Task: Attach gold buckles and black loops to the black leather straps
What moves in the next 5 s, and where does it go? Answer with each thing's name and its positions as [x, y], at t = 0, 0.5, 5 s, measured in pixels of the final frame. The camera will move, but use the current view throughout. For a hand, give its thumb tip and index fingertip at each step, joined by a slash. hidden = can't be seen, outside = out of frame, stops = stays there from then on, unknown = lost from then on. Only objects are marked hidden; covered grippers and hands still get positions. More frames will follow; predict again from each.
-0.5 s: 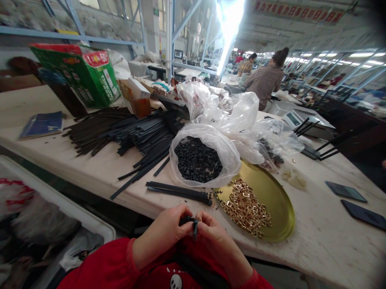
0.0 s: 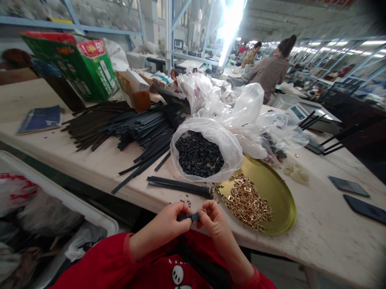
black leather strap: [188, 218] [191, 231] [200, 211]
small black loop: [195, 218] [194, 231] hidden
left hand: [189, 222]/[192, 221] [195, 238]/[195, 235] [191, 200]/[188, 201]
right hand: [200, 210]/[204, 211] [196, 230]/[199, 229] [215, 216]/[211, 204]

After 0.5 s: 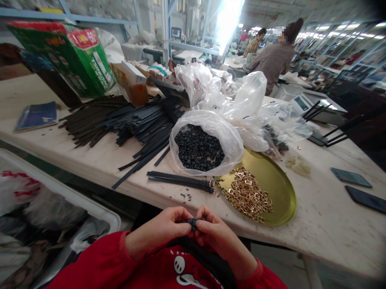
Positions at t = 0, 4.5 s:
black leather strap: [191, 223] [200, 204]
left hand: [195, 230]/[195, 228] [191, 194]/[187, 195]
right hand: [196, 223]/[199, 221] [215, 209]/[211, 197]

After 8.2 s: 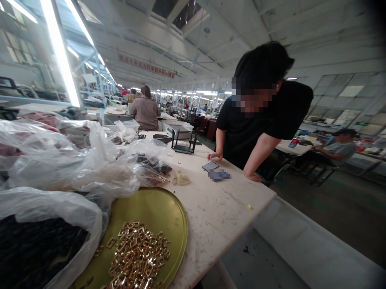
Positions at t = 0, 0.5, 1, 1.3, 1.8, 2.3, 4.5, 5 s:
small black loop: hidden hidden hidden hidden [43, 288] outside hidden hidden

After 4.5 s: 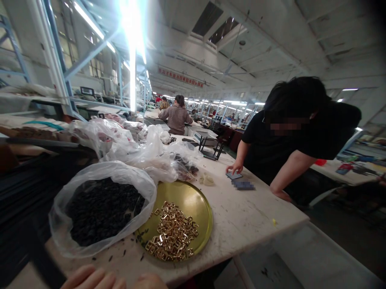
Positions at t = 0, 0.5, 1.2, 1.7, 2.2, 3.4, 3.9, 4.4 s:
black leather strap: hidden [133, 258] [122, 277] [122, 259] [119, 274] [127, 286] [127, 288] outside
gold buckle: hidden hidden hidden hidden hidden [135, 286] outside [145, 272]

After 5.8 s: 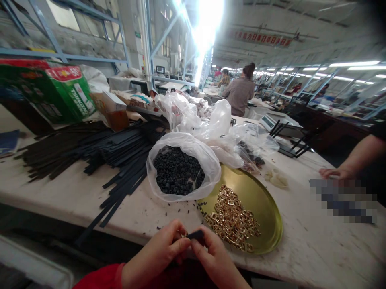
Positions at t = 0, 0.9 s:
black leather strap: [193, 236] [176, 210]
left hand: [190, 240]/[187, 240] [179, 212]/[179, 217]
right hand: [191, 240]/[191, 247] [192, 192]/[194, 192]

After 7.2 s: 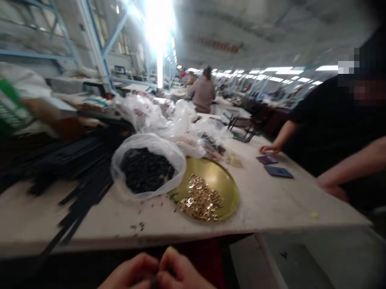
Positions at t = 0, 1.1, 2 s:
black leather strap: [154, 282] [150, 247] [132, 217]
left hand: [160, 282]/[160, 271] [149, 254]/[143, 267] [124, 209]/[121, 213]
right hand: [155, 277]/[159, 282] [158, 238]/[154, 239] [153, 214]/[156, 212]

